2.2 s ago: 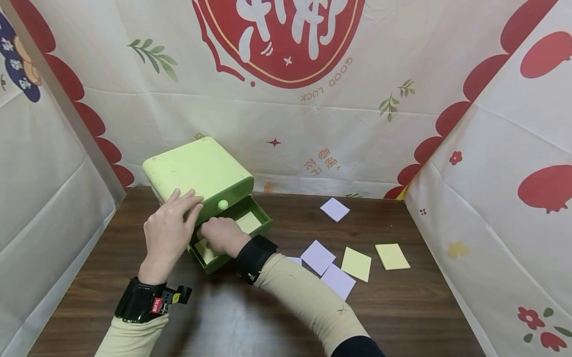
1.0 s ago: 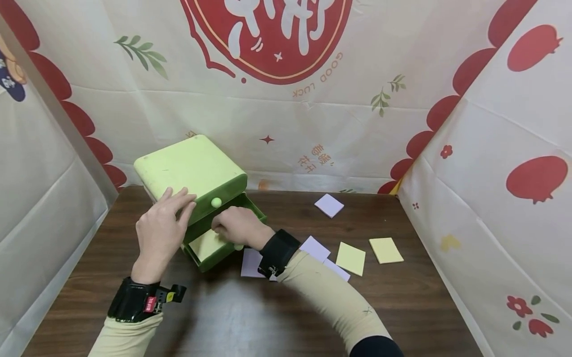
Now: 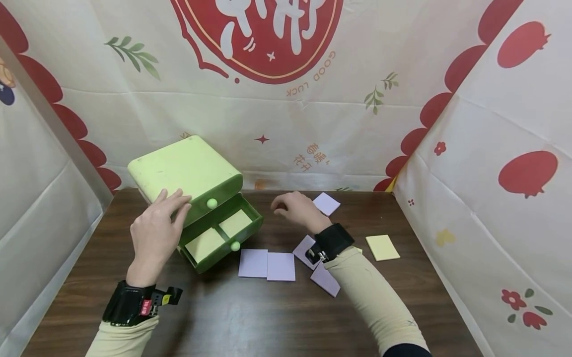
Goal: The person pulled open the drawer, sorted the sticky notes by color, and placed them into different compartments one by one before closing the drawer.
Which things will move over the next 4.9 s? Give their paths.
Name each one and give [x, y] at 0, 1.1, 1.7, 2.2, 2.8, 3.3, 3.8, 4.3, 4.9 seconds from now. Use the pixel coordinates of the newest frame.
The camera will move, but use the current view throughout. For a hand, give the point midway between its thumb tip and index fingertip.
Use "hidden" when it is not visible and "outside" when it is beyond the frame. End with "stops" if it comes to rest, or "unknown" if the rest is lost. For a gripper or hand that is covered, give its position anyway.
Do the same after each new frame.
yellow sticky note pad: hidden [348, 257] [348, 256] [347, 257] [348, 256] [347, 252] [345, 244] [335, 233] [312, 224]
right hand: [282, 211] [350, 243] [353, 250] [353, 250] [354, 250] [354, 241] [352, 230] [340, 220] [316, 211]

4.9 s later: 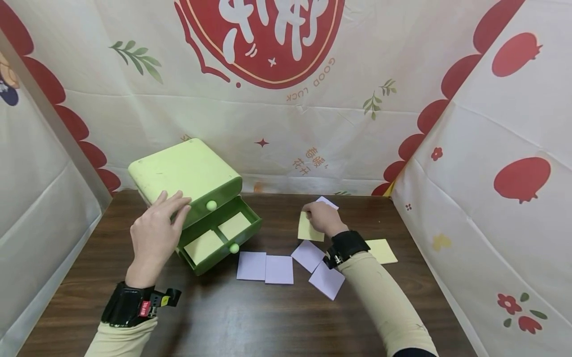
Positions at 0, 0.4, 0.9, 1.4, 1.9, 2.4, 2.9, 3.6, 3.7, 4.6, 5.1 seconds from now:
yellow sticky note pad: [311, 227] [292, 216] [265, 206] [239, 209] [231, 224] [230, 226] [229, 227] [234, 226] stops
right hand: [314, 214] [295, 204] [267, 193] [241, 195] [239, 213] [241, 219] [238, 221] [235, 217] [235, 215] [299, 217] [344, 232]

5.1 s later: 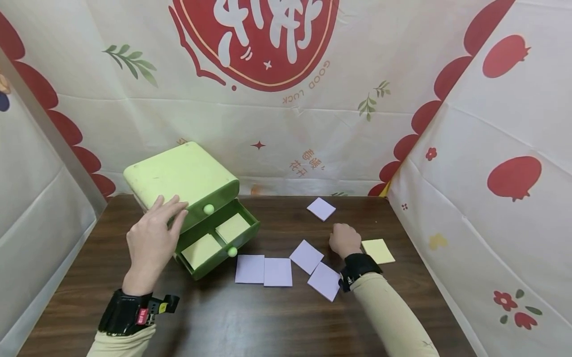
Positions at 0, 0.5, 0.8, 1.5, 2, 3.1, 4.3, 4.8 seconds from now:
yellow sticky note pad: [378, 251] [382, 251] [378, 249] [355, 246] [354, 248] [343, 243] [307, 225] [288, 213]
right hand: [341, 233] [371, 242] [372, 243] [360, 238] [362, 244] [360, 238] [323, 215] [302, 204]

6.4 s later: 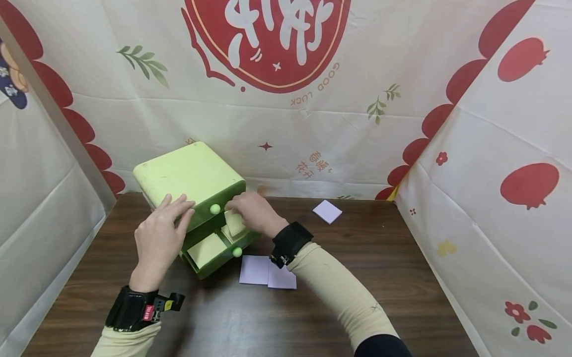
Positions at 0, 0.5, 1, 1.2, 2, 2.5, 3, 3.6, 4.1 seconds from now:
green drawer with two compartments: [224, 240] [224, 240] [224, 240] [224, 240] [224, 240] [224, 240] [224, 239] [221, 235] [217, 227]
right hand: [240, 211] [241, 224] [238, 223] [239, 224] [265, 212] [267, 243] [248, 259] [243, 251] [234, 239]

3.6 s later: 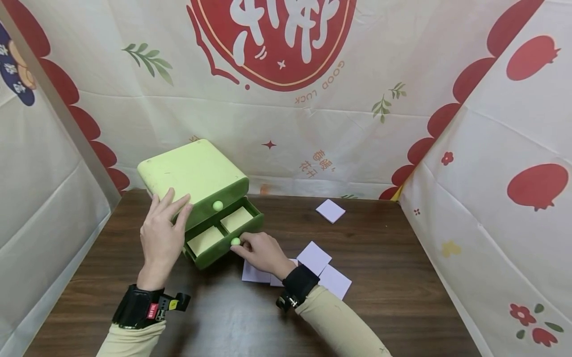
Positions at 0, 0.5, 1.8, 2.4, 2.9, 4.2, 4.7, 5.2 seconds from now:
green drawer with two compartments: [224, 233] [220, 225] stops
green drawer without divider: hidden hidden [217, 236] [217, 236] [220, 236] [229, 247] [233, 250] [233, 255]
right hand: [246, 249] [237, 237] [234, 240] [232, 240] [236, 244] [254, 263] [260, 268] [268, 267]

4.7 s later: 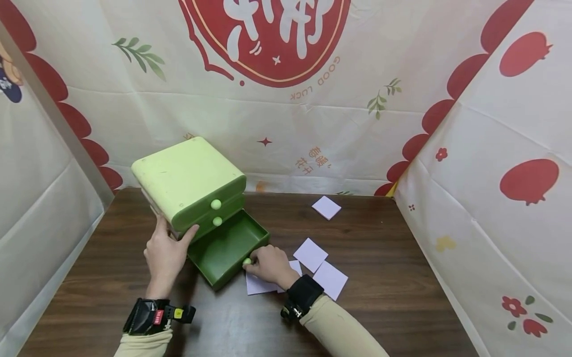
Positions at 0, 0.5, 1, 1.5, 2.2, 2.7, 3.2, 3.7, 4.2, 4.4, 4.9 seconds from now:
purple sticky note pad: [259, 283] [259, 283] [263, 288] [269, 291] [276, 289] [280, 280] [277, 259] [250, 246] [228, 251] [224, 260] [223, 267]
right hand: [257, 266] [265, 265] [267, 274] [270, 276] [273, 265] [276, 255] [274, 237] [247, 226] [229, 235] [227, 243] [223, 257]

